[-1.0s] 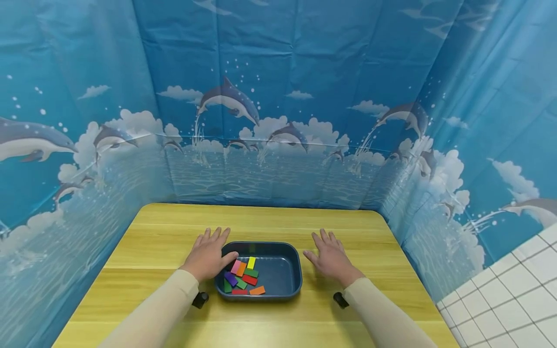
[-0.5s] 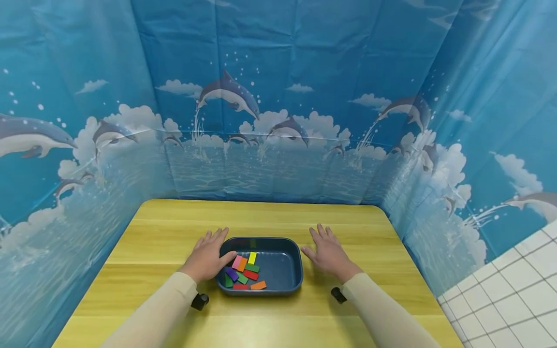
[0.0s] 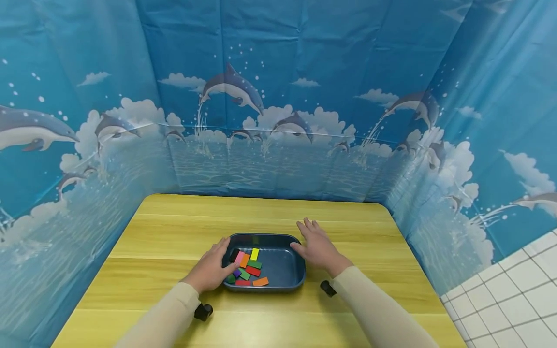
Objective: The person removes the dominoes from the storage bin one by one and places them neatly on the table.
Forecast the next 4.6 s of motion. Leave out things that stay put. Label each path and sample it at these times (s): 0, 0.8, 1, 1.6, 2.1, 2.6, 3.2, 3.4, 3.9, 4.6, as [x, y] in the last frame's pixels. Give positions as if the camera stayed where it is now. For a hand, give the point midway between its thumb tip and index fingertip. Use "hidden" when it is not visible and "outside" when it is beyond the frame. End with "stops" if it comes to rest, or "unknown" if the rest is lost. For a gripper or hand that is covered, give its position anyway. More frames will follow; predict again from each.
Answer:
yellow domino: [254, 254] [254, 254] [254, 254] [254, 254] [255, 257] [258, 256] [293, 226] [307, 231] [310, 242] [310, 242]
right hand: [303, 233] [269, 244] [268, 245] [265, 256] [263, 259] [265, 258] [301, 230] [315, 233] [320, 243] [319, 243]

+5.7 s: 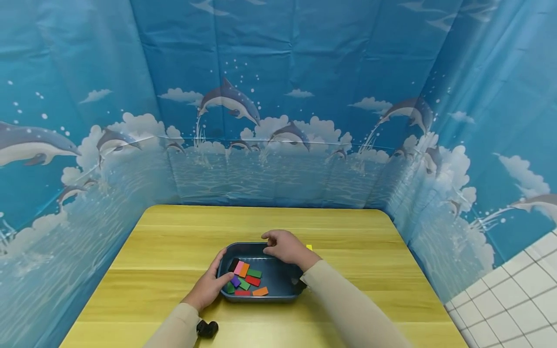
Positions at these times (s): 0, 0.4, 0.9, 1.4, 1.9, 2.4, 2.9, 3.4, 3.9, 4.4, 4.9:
green domino: [254, 274] [254, 274] [254, 274] [255, 273] [256, 273] [256, 274] [257, 274] [257, 274] [266, 254] [309, 235] [319, 247]
right hand: [272, 245] [259, 260] [262, 272] [263, 274] [265, 274] [265, 275] [265, 276] [265, 276] [275, 254] [318, 236] [328, 248]

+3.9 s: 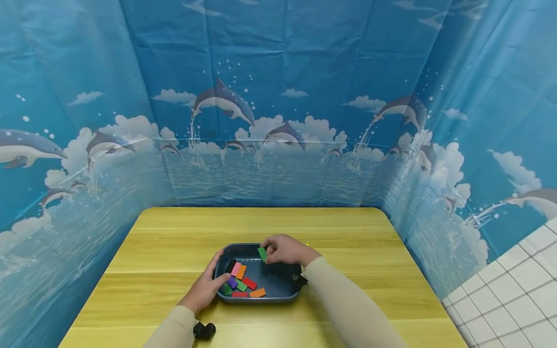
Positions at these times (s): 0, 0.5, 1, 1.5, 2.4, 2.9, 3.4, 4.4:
green domino: [263, 254] [306, 235] [316, 247] stops
right hand: [272, 255] [314, 235] [325, 247] [324, 249] [324, 250] [324, 249] [315, 232] [253, 250]

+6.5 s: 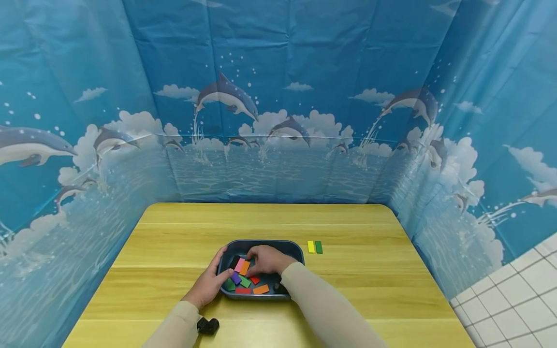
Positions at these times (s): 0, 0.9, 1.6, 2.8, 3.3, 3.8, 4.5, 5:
orange domino: [245, 268] [245, 266] [245, 265] [246, 263] [248, 257] [277, 236] [331, 243] [330, 246]
right hand: [254, 268] [254, 267] [253, 265] [255, 264] [257, 258] [286, 236] [340, 243] [340, 246]

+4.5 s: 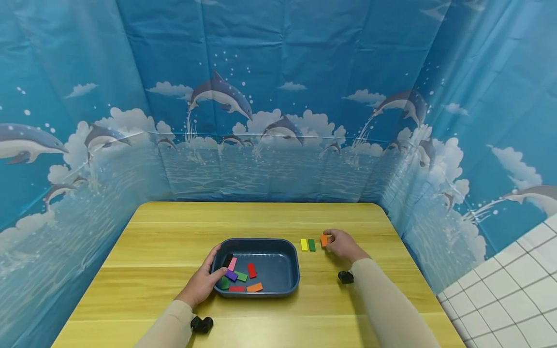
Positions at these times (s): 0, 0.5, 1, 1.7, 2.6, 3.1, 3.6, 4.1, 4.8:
right hand: [333, 240] [332, 244] [330, 245] [330, 245] [330, 241] [295, 230] [268, 252] [262, 260] [261, 272]

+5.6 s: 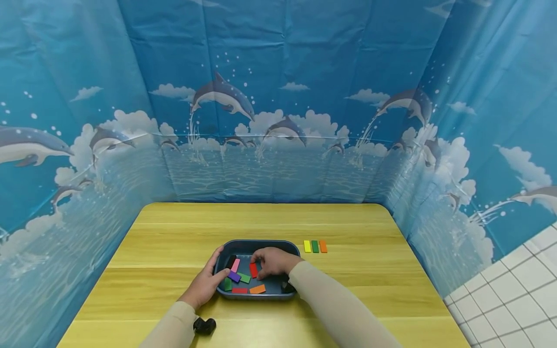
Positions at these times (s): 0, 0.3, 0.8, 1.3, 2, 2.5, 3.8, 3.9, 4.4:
red domino: [254, 270] [254, 270] [254, 269] [254, 269] [259, 249] [310, 227] [331, 246] stops
right hand: [262, 272] [262, 272] [262, 271] [262, 270] [268, 250] [318, 228] [340, 247] stops

